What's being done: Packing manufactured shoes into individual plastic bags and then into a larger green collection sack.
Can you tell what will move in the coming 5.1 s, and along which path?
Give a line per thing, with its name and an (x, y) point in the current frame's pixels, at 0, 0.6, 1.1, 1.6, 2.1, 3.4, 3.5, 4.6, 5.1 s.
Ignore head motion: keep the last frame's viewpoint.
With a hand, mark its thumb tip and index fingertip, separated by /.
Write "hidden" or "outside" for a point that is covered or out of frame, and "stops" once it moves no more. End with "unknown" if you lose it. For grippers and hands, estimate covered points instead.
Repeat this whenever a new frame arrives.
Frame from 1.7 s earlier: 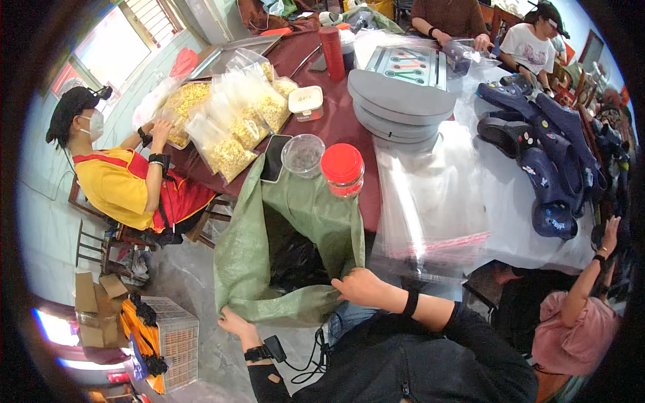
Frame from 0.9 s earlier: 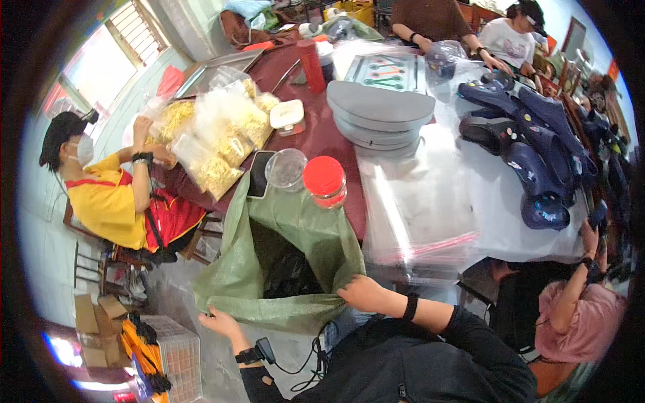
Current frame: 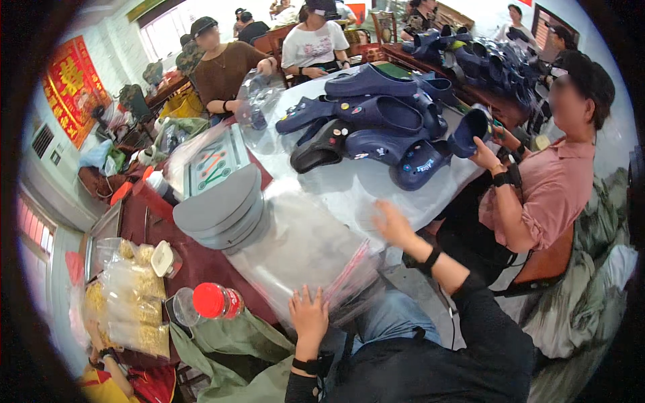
navy clog with rainbow charm: (469, 132) (469, 132) (469, 132) (469, 132) (320, 164) (380, 284) (377, 282) (341, 280) (336, 272)
left hand: (327, 303)/(320, 289) (327, 305)/(320, 289) (328, 305)/(320, 288) (329, 305)/(321, 290) (328, 301)/(321, 287) (299, 274)/(299, 271) (299, 273)/(300, 270) (300, 276)/(299, 273) (292, 287)/(270, 275)
right hand: (376, 219)/(380, 204) (368, 224)/(370, 207) (372, 184)/(382, 168) (338, 150)/(369, 124) (379, 171)/(376, 158) (444, 277)/(432, 274) (442, 279)/(430, 275) (401, 294)/(384, 303) (392, 295)/(376, 310)

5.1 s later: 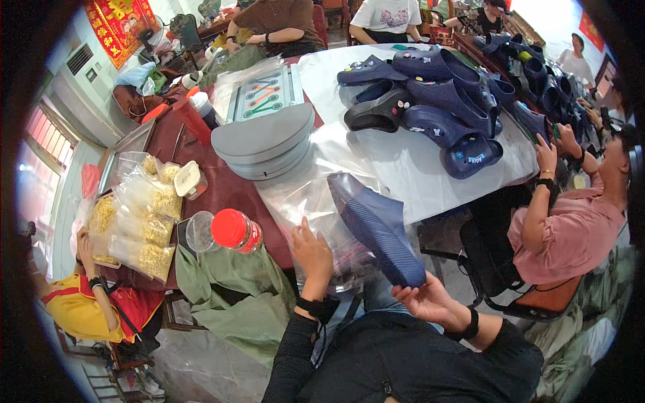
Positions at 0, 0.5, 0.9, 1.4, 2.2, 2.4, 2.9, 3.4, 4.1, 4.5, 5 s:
clear plastic bag: (331, 212) (334, 208) (333, 208) (331, 204) (334, 210) (333, 207) (341, 206) (327, 199) (335, 196) (333, 195) (337, 198)
navy clog with rainbow charm: (376, 228) (353, 232) (359, 222) (356, 216) (386, 233) (382, 233) (378, 212) (354, 196) (363, 193) (357, 188) (359, 185)
left hand: (317, 235)/(300, 217) (323, 234)/(300, 222) (322, 246)/(313, 218) (321, 251)/(321, 219) (362, 251)/(351, 220) (360, 229)/(349, 201) (377, 240)/(382, 212) (373, 245)/(376, 216) (348, 239)/(326, 225) (333, 240)/(328, 223) (352, 248)/(350, 223)
right hand: (414, 269)/(396, 280) (388, 276)/(375, 290) (392, 264)/(378, 279) (396, 255)/(377, 268) (422, 275)/(409, 282) (419, 273)/(406, 281) (412, 254)/(400, 259) (390, 239)/(377, 244) (385, 239)/(369, 246) (381, 233)/(369, 240) (385, 221)/(371, 226)

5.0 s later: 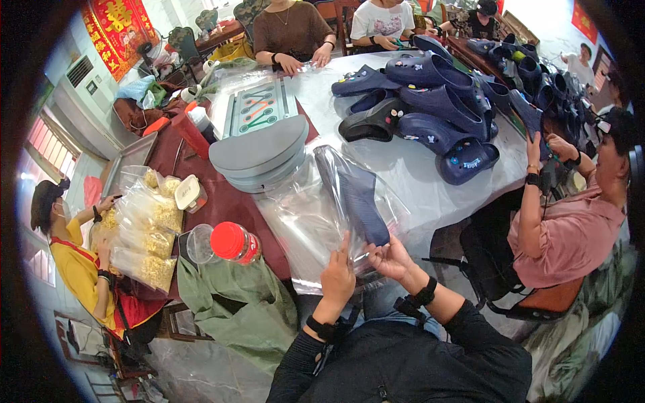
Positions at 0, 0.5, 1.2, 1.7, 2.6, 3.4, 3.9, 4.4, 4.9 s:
navy clog with rainbow charm: (354, 195) (358, 187) (351, 185) (345, 181) stops
left hand: (349, 258)/(346, 234) (344, 253)/(334, 232) (341, 251)/(329, 232) (339, 255)/(330, 237) (347, 250)/(341, 236) (343, 251)/(337, 237) (335, 250)/(330, 239) stops
right hand: (382, 231)/(368, 235) (386, 224)/(372, 226) (363, 237)/(378, 215) (365, 223)/(383, 207) (390, 219)/(397, 194) (424, 163)/(429, 151) (456, 129)/(471, 119) (455, 120)/(466, 114) (446, 134)/(449, 122)

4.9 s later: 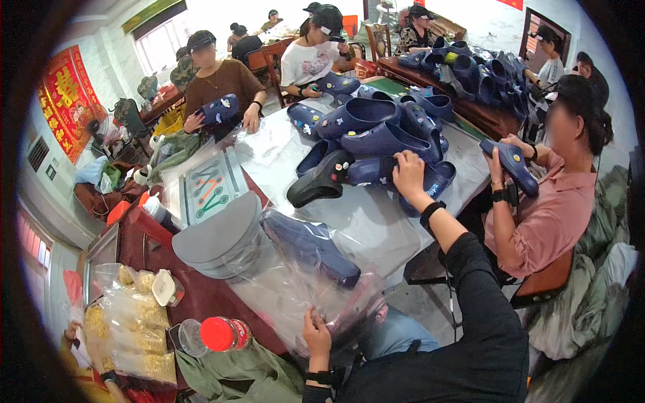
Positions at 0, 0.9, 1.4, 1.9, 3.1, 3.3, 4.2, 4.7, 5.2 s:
clear plastic bag: (307, 274) (311, 272) (307, 276) (310, 277) (299, 271) (294, 272) (290, 278) (291, 279) (287, 283)
navy clog with white charms: (381, 171) (384, 174) (366, 205) (427, 200) stops
navy clog with blue lettering charm: (429, 188) (429, 188) (429, 188) (432, 190) (378, 313) (376, 302) (359, 302) (353, 302) (348, 303)
left hand: (318, 315)/(313, 307) (317, 313)/(312, 304) (316, 312)/(310, 304) (316, 312)/(310, 304) (320, 307)/(312, 296) (323, 308)/(315, 295) (329, 314)/(317, 299) (326, 316)/(322, 309) (335, 315)/(335, 303)
right hand: (398, 168)/(399, 156) (390, 173)/(387, 177) (379, 190)/(374, 193) (409, 210)/(410, 194) (417, 308)/(417, 296) (398, 314)/(395, 303) (349, 326)/(345, 316) (344, 328)/(341, 311) (344, 327)/(338, 313)

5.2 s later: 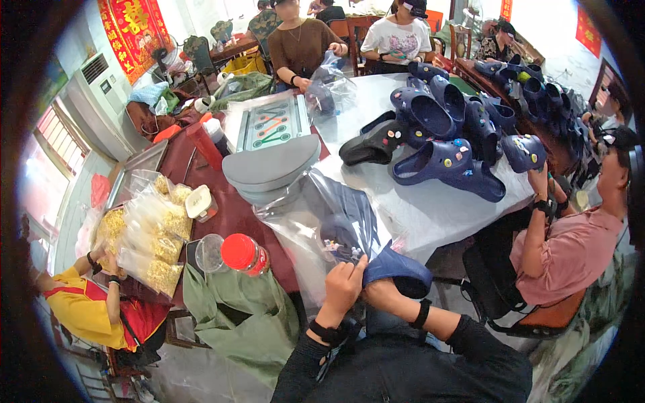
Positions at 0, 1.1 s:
navy clog with blue lettering charm: (375, 258) (365, 243)
left hand: (358, 267)/(362, 255) (348, 276)/(347, 273)
right hand: (359, 286)/(359, 271) (349, 274)/(354, 269)

